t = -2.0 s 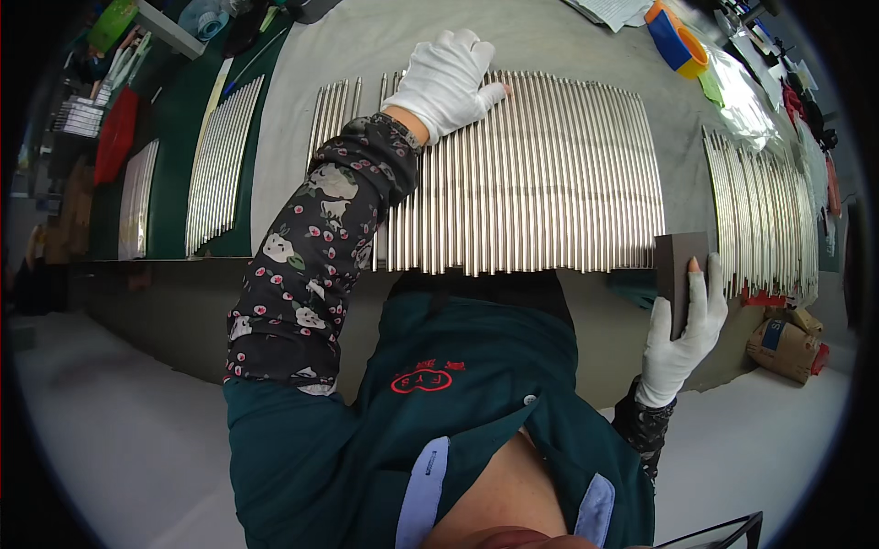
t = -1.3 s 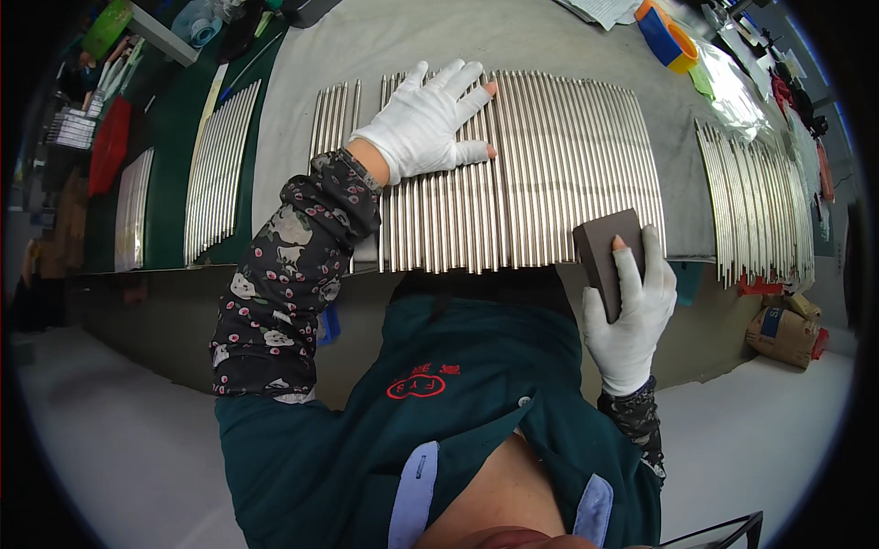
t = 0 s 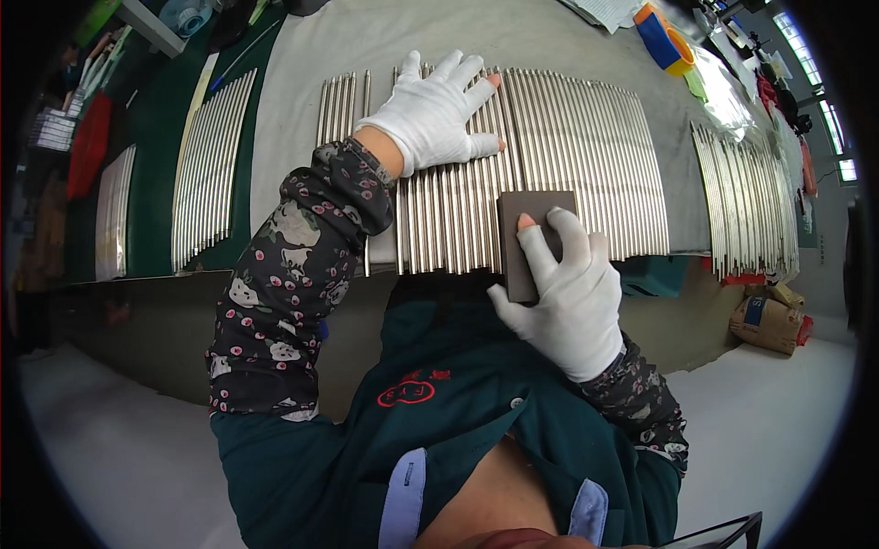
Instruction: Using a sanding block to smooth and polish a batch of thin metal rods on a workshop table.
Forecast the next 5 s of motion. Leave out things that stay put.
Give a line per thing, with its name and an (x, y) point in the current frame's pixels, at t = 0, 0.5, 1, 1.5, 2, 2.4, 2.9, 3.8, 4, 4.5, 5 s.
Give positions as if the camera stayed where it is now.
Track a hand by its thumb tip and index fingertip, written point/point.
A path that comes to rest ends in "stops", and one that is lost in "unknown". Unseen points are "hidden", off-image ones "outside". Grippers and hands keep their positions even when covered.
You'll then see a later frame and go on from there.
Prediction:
dark brown sanding block: (537, 243) (541, 266) (550, 284) (538, 261) (619, 255) (642, 246) (639, 241) (628, 237) (596, 242) (531, 261) (483, 271)
large batch of thin metal rods: (529, 170) (530, 170) (528, 168) (524, 170) (529, 168) (516, 166) (506, 169) (501, 167) (497, 165) (506, 167) hidden
left hand: (495, 141)/(488, 75) (495, 144)/(486, 77) (489, 142)/(481, 77) (490, 144)/(482, 78) (501, 143)/(489, 76) (440, 117)/(431, 49) (505, 138)/(500, 60) (442, 152)/(453, 85) (436, 150)/(445, 83) (464, 143)/(472, 81) unknown
right hand: (507, 291)/(527, 223) (513, 317)/(533, 248) (535, 342)/(544, 273) (519, 315)/(527, 247) (590, 306)/(619, 238) (611, 292)/(647, 228) (607, 288)/(645, 222) (600, 284)/(635, 217) (573, 294)/(597, 223) (521, 319)/(524, 248) (485, 334)/(471, 262)

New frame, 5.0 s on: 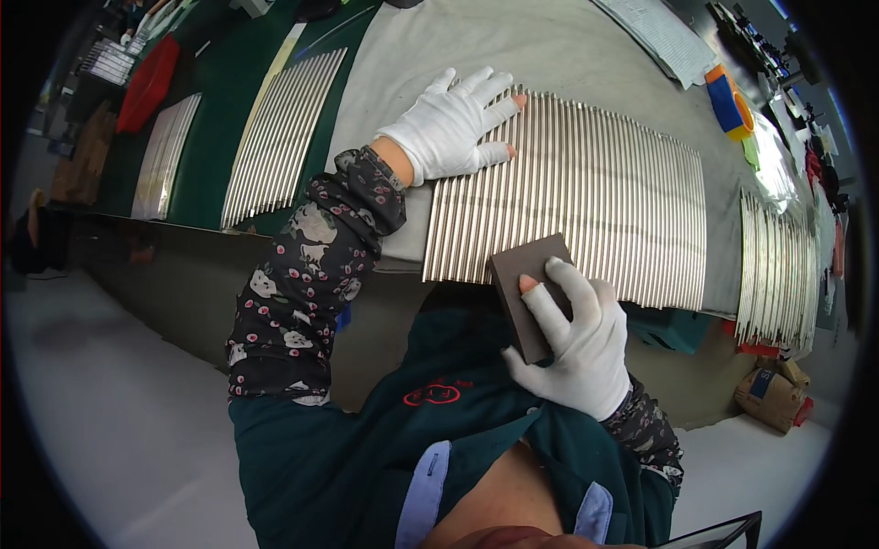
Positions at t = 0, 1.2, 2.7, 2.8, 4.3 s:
dark brown sanding block: (534, 292) hidden (732, 207) (732, 207) (722, 190)
right hand: (522, 352)/(528, 282) (662, 222)/(695, 171) (607, 294)/(629, 217) (618, 295)/(637, 215) (699, 210)/(719, 175)

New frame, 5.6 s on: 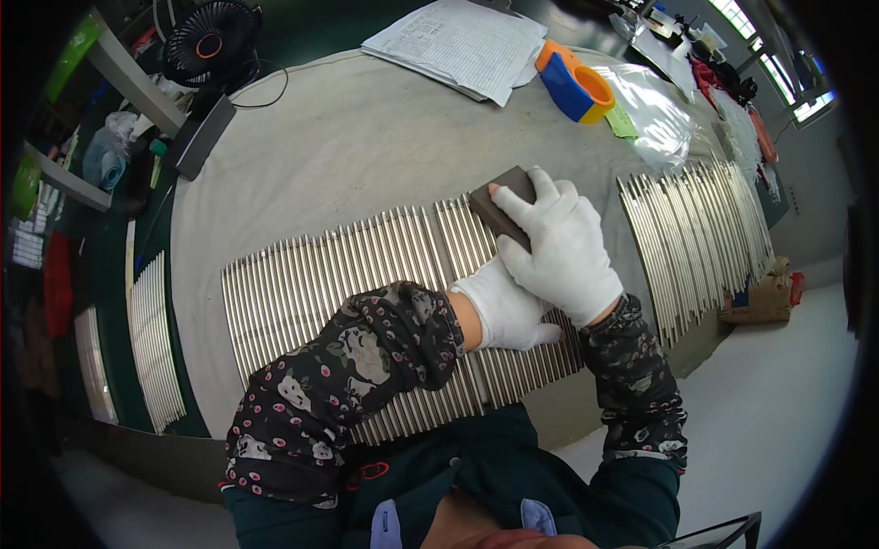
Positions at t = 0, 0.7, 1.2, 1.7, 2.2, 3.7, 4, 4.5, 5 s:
dark brown sanding block: (507, 207) (571, 188) (580, 184) (566, 187) (585, 184) (452, 173) (413, 186) (308, 238) (369, 189)
left hand: (555, 338)/(562, 282) (568, 327)/(571, 278) (569, 325)/(571, 277) (570, 324)/(569, 278) (559, 342)/(584, 278) (460, 382)/(477, 314) (469, 383)/(485, 317) (474, 378)/(468, 333) (474, 373)/(477, 316)
right hand: (532, 221)/(525, 174) (552, 209)/(553, 166) (554, 204)/(556, 163) (559, 210)/(558, 170) (587, 202)/(589, 156) (446, 209)/(437, 161) (407, 219)/(394, 176) (337, 257)/(313, 211) (378, 214)/(364, 169)

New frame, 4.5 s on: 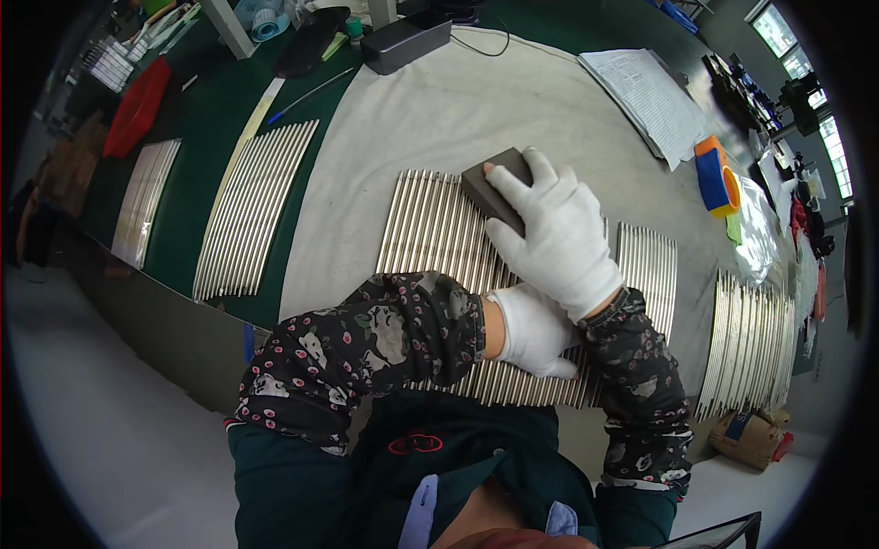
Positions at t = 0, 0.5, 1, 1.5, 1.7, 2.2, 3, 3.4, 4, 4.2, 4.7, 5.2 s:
dark brown sanding block: (500, 189) (570, 179) (544, 182) (534, 182) (460, 183) (552, 148) (621, 162) stops
large batch of thin metal rods: (529, 291) (525, 288) (516, 292) (508, 291) (512, 292) (515, 291) (499, 289) (486, 289) (497, 284) (505, 287) (515, 293) (526, 297)
left hand: (566, 375)/(569, 336) (569, 371)/(590, 324) (457, 339)/(490, 269) (454, 335)/(481, 262) (456, 334)/(480, 259) (457, 335)/(487, 259) (434, 302)/(466, 232) (406, 257)/(423, 181) (361, 216)/(387, 159) (365, 219)/(387, 164) (363, 225)/(380, 171) (355, 222)/(371, 165)
right hand: (515, 220)/(512, 170) (565, 203)/(567, 161) (539, 204)/(547, 158) (521, 206)/(527, 159) (475, 211)/(474, 160) (553, 172)/(554, 128) (519, 330)/(514, 254) (466, 314)/(465, 235) (634, 328)/(658, 274) (605, 328)/(636, 265) (604, 353)/(637, 286) (632, 357)/(639, 350)

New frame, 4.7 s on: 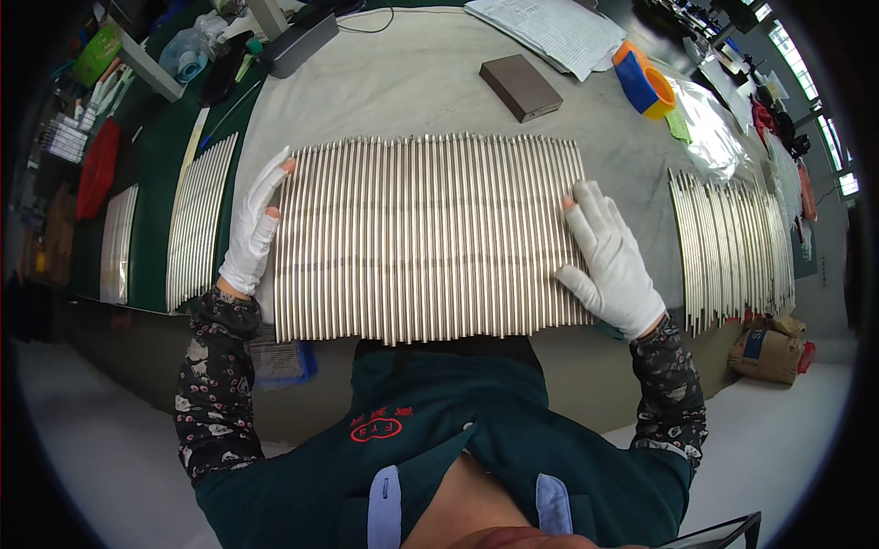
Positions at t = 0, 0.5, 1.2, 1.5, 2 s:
right hand: (549, 281)/(568, 202) (594, 283)/(595, 272) (572, 294)/(576, 278) (565, 303)/(566, 284) (555, 311)/(554, 291)

